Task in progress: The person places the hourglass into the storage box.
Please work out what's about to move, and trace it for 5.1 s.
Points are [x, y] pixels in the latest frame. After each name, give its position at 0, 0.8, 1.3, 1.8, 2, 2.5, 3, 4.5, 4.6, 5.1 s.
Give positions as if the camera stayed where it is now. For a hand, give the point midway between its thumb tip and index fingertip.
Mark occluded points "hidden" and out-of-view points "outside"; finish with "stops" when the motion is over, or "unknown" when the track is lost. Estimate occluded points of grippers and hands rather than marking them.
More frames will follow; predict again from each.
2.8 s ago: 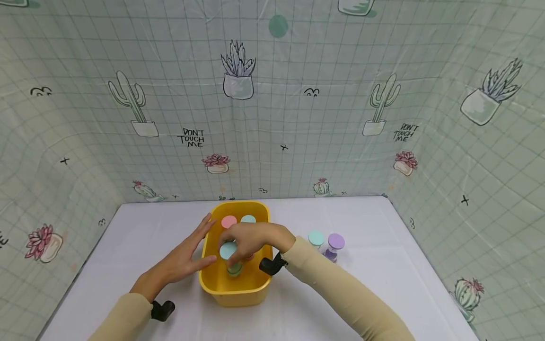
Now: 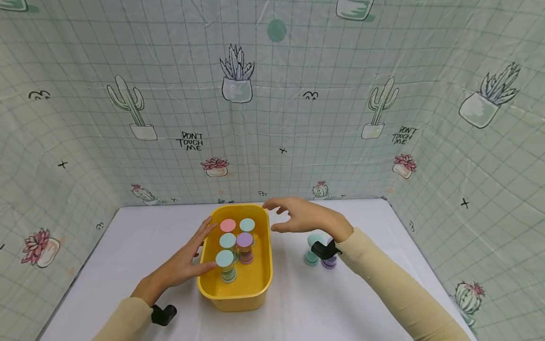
mint green hourglass: [313, 249] [313, 249] [313, 249] [311, 249] [312, 249] [301, 244] [290, 222] [243, 259] [242, 260] [246, 264]
right hand: [270, 218] [311, 238] [311, 244] [309, 243] [309, 244] [299, 239] [287, 215] [241, 257] [242, 258] [243, 264]

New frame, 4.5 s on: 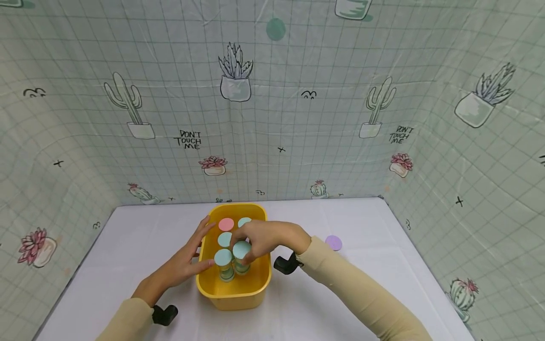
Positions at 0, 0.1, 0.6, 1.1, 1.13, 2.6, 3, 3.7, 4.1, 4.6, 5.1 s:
right hand: [240, 256] [240, 257] [242, 263] [245, 262] [245, 262] [243, 260] [244, 243] [306, 222] [328, 238] [332, 242] [330, 238]

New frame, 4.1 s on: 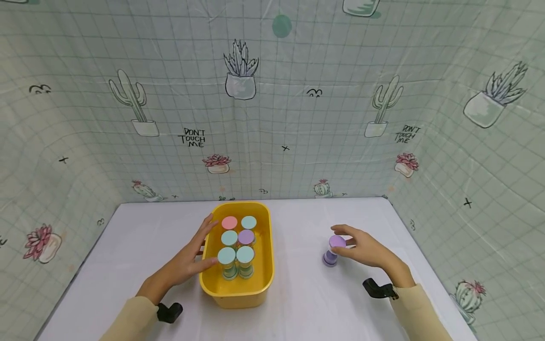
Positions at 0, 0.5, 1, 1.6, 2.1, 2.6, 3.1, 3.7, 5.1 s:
purple hourglass: [334, 250] [334, 250] [333, 251] [319, 250] [299, 235] [260, 246] [238, 268] [236, 278] [236, 277]
right hand: [332, 238] [335, 242] [334, 238] [317, 239] [297, 229] [258, 243] [236, 269] [236, 282] [237, 275]

